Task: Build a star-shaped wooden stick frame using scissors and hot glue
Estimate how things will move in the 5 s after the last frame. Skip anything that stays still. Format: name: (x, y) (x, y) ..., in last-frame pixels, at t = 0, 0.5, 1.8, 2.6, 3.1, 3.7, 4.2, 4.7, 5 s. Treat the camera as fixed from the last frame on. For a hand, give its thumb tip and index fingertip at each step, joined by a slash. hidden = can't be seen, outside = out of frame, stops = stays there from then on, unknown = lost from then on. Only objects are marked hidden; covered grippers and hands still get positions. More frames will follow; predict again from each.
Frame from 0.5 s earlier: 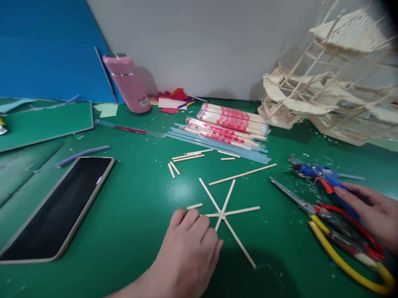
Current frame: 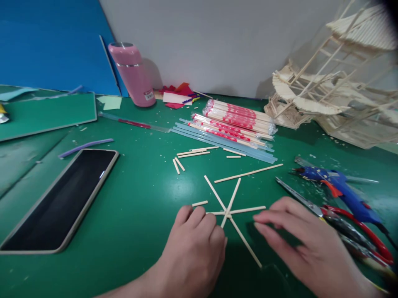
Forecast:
left hand: (224, 239)/(219, 248) (222, 237)/(218, 248) (220, 238)/(218, 247) (220, 237)/(218, 246) (221, 235)/(218, 247) (220, 234)/(217, 248) stops
right hand: (262, 229)/(255, 224) (237, 219)/(228, 221) (235, 221)/(230, 225) (235, 220)/(229, 226) (235, 219)/(229, 226) (242, 219)/(234, 217) (237, 218)/(230, 226) (233, 215)/(229, 226) (234, 215)/(228, 225)

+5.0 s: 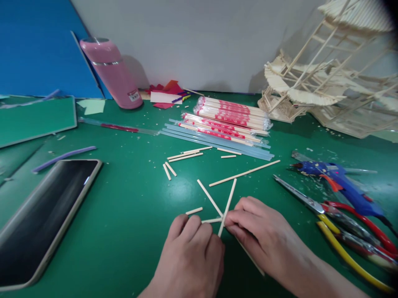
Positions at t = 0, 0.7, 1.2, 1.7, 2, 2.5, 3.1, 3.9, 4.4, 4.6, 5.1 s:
left hand: (217, 242)/(215, 258) (217, 241)/(216, 252) (219, 238)/(226, 227) (221, 242)/(225, 233) (220, 239)/(224, 232) (218, 240)/(225, 227) (218, 239)/(219, 244) (217, 239)/(221, 240) stops
right hand: (231, 223)/(226, 233) (238, 225)/(233, 233) (236, 225)/(233, 234) (235, 224)/(234, 234) (235, 223)/(233, 233) (239, 222)/(236, 231) (237, 228)/(227, 231) (233, 226)/(229, 237) (233, 225)/(227, 235) (233, 226)/(227, 237) (238, 226)/(231, 224)

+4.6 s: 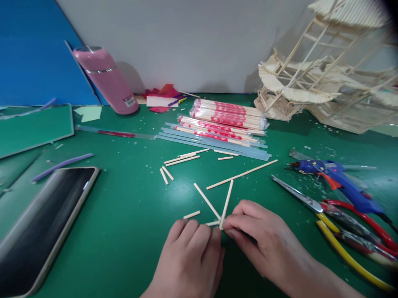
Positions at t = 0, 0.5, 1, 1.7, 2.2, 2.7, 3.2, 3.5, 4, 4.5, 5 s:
left hand: (215, 246)/(219, 244) (216, 244)/(217, 243) (217, 245)/(224, 232) (217, 246)/(226, 227) (220, 248)/(228, 229) (220, 246)/(229, 231) (218, 249)/(223, 244) (218, 250)/(221, 251) (215, 251)/(220, 249) (218, 249)/(221, 246) (221, 250)/(226, 232)
right hand: (230, 229)/(225, 241) (236, 229)/(229, 227) (236, 229)/(230, 230) (244, 214)/(239, 218) (246, 211)/(240, 215) (241, 232)/(230, 229) (231, 233)/(222, 235) (230, 232)/(222, 238) (229, 232)/(222, 239) (230, 232)/(222, 235) (250, 219)/(241, 219)

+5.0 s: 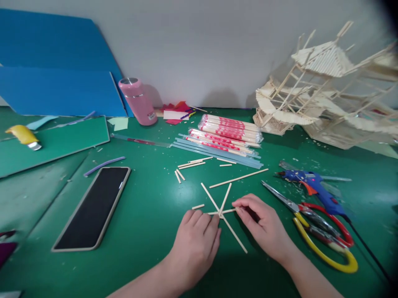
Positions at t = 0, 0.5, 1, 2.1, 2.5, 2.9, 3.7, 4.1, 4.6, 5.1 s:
short wooden stick: (198, 207) (198, 207) (198, 207) (198, 207) (198, 207) (198, 207) (200, 203) (217, 221) (223, 225) (221, 224)
left hand: (219, 230)/(223, 218) (218, 230)/(225, 218) (218, 230)/(225, 216) (217, 230)/(220, 226) (217, 228)/(220, 224) (213, 228)/(217, 230) (197, 203)/(195, 210) (214, 225)/(216, 227) (218, 228)/(223, 230) (214, 225)/(219, 231)
right hand: (240, 210)/(234, 209) (238, 210)/(232, 211) (238, 210)/(232, 210) (224, 218)/(219, 222) (224, 218)/(218, 222) (244, 208)/(239, 204) (262, 213)/(258, 208) (251, 220)/(244, 217) (228, 227)/(224, 228) (228, 225)/(224, 229)

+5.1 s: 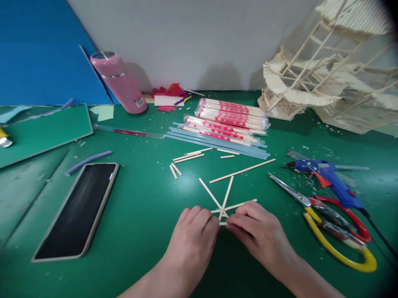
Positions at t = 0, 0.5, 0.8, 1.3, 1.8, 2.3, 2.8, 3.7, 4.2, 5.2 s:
left hand: (215, 226)/(221, 231) (216, 224)/(220, 229) (216, 224)/(219, 229) (216, 223)/(217, 228) (218, 222)/(221, 227) (219, 222)/(221, 227) (220, 222)/(221, 226) (219, 220)/(222, 224) stops

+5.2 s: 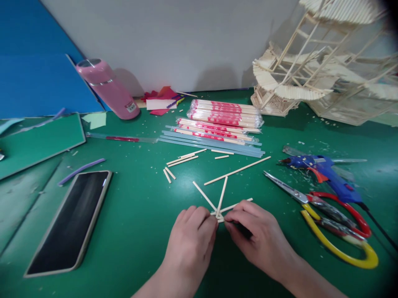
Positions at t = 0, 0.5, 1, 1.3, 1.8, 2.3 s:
right hand: (230, 223)/(224, 224) (229, 223)/(223, 228) (230, 223)/(225, 228) (230, 223)/(225, 228) (231, 224)/(226, 228) (240, 221)/(232, 213)

